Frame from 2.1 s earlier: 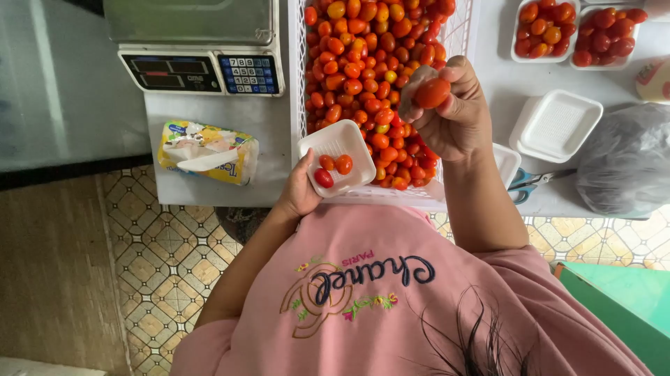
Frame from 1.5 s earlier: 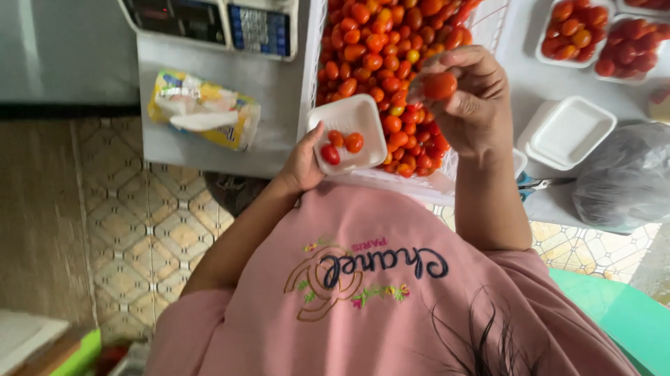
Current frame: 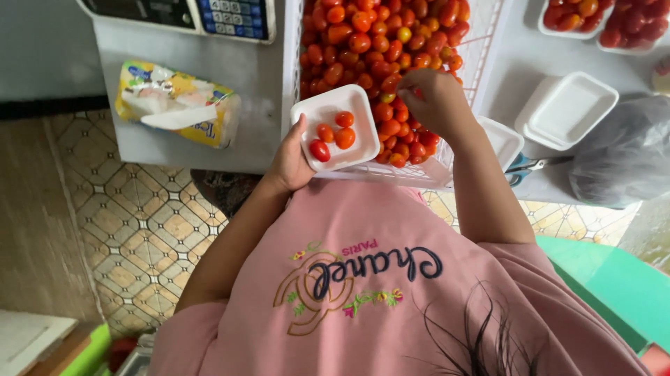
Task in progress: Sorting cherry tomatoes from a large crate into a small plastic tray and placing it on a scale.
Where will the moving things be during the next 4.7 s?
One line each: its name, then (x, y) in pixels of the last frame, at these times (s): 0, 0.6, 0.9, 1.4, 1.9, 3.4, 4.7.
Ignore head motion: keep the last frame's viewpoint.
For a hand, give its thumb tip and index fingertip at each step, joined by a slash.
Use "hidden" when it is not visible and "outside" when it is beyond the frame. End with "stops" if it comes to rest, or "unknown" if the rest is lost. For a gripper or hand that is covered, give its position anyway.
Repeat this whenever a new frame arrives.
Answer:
oblong red cherry tomato: hidden hidden hidden (422, 49) (434, 62) (324, 119) (326, 120)
right hand: (406, 94)/(400, 94) (405, 10)/outside (409, 3)/(404, 4) (436, 49)/(425, 30) (449, 66)/(443, 39) outside outside

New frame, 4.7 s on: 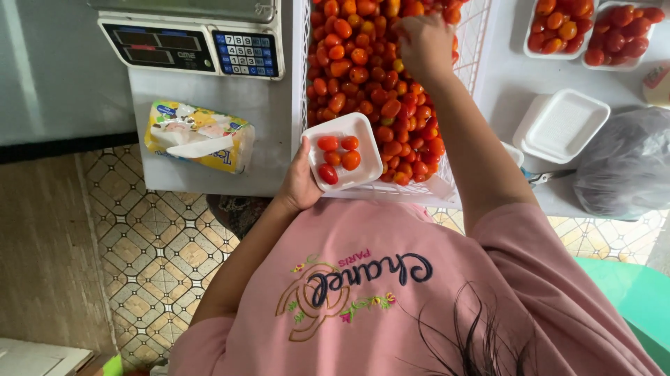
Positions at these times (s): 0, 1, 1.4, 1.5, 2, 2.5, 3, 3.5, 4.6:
orange cherry tomato: hidden hidden hidden hidden hidden hidden (427, 85) (446, 130) (364, 168)
right hand: (405, 35)/(397, 31) (400, 28)/(397, 10) (427, 55)/(423, 42) (432, 72)/(424, 46) (428, 49)/(420, 42) (412, 33)/(415, 29) (436, 96)/(433, 70) (466, 135)/(446, 122) (416, 85)/(412, 79)

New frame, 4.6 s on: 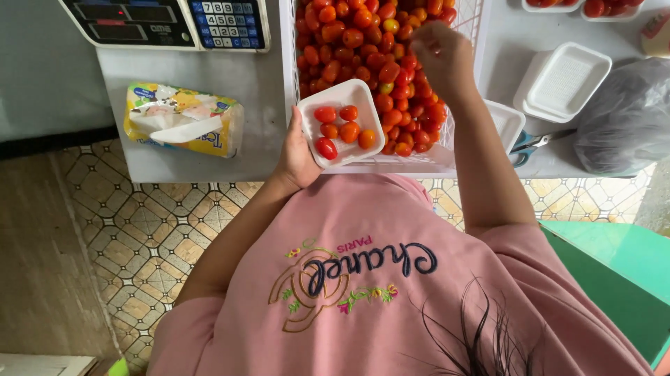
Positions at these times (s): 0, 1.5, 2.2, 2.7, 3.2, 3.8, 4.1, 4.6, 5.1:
oval orange-red cherry tomato: hidden hidden hidden hidden hidden (403, 35) (401, 49) (380, 68) (368, 100)
left hand: (294, 105)/(338, 103) (302, 105)/(341, 104) (304, 103)/(344, 99) (302, 104)/(343, 102) (298, 103)/(340, 99) (302, 103)/(349, 97) (302, 103)/(355, 97) (299, 105)/(344, 99) (293, 103)/(342, 97)
right hand: (417, 44)/(412, 38) (402, 17)/(400, 15) (442, 32)/(433, 30) (405, 34)/(396, 31) (385, 24)/outside (393, 58)/(415, 21) (387, 67)/(408, 37) (376, 83)/(370, 57) (344, 109)/(353, 103)

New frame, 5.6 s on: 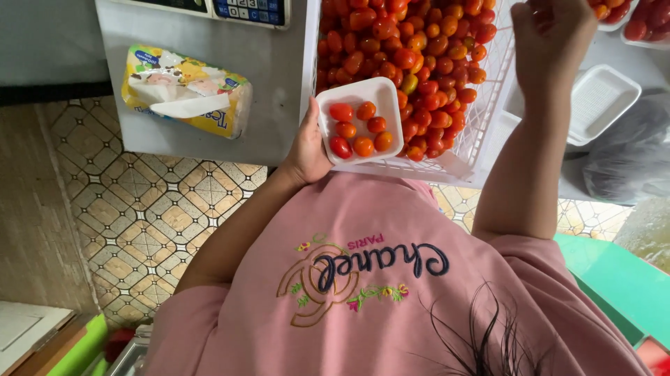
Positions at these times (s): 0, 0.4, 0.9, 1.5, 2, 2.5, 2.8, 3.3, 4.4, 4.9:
red and yellow cherry tomato: hidden hidden (442, 46) (438, 73) (441, 72) (403, 98) (385, 98) (378, 104) stops
small orange cherry tomato: hidden hidden hidden hidden hidden hidden hidden hidden (434, 67) (398, 91)
right hand: (520, 8)/(536, 28) (465, 61)/(449, 51) (460, 46)/(450, 33) (454, 77)/(451, 57) (456, 79)/(457, 57) (409, 97)/(410, 87) (382, 107)/(395, 96) (466, 50)/(469, 39) (446, 73)/(445, 54) (394, 94)/(404, 84)

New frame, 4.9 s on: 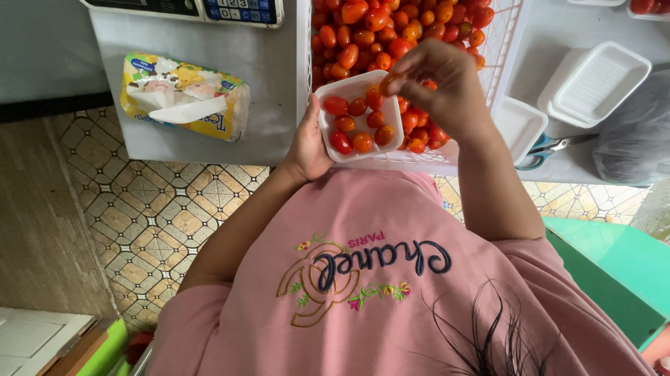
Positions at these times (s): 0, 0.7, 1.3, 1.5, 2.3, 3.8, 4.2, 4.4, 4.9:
red and yellow cherry tomato: (374, 97) (376, 98) (373, 97) (373, 97) (374, 96) (371, 98) (375, 97) (376, 96) (386, 89)
small orange cherry tomato: (390, 85) (364, 124) (362, 123) (361, 124) (363, 122) (361, 124) (364, 128) stops
red cherry tomato: hidden hidden hidden hidden hidden (365, 69) (354, 97) stops
right hand: (387, 89)/(395, 77) (415, 57)/(414, 55) (457, 36)/(452, 31) (462, 31)/(466, 36) (449, 39)/(460, 28) (367, 78)/(366, 66) (358, 91)/(350, 85) (380, 78)/(381, 75) (392, 92)/(390, 87)

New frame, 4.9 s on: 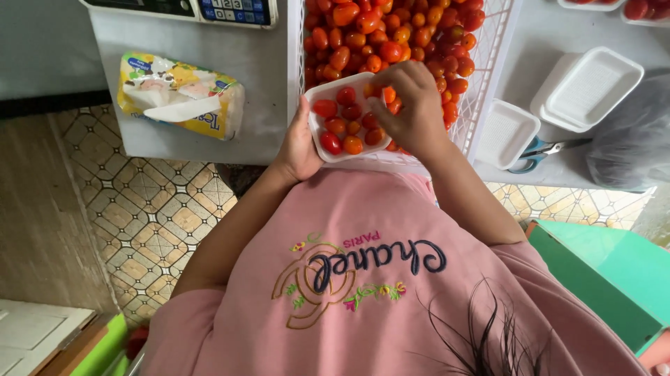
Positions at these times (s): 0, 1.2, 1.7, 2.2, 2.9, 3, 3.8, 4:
round orange-red cherry tomato: hidden hidden (412, 94) (400, 106) (364, 95) stops
right hand: (378, 94)/(375, 88) (451, 62)/(441, 49) (421, 98)/(411, 75) (403, 112)/(401, 95) (469, 59)/(459, 60) (469, 57)/(459, 60) (426, 89)/(412, 74) (418, 86)/(410, 73)

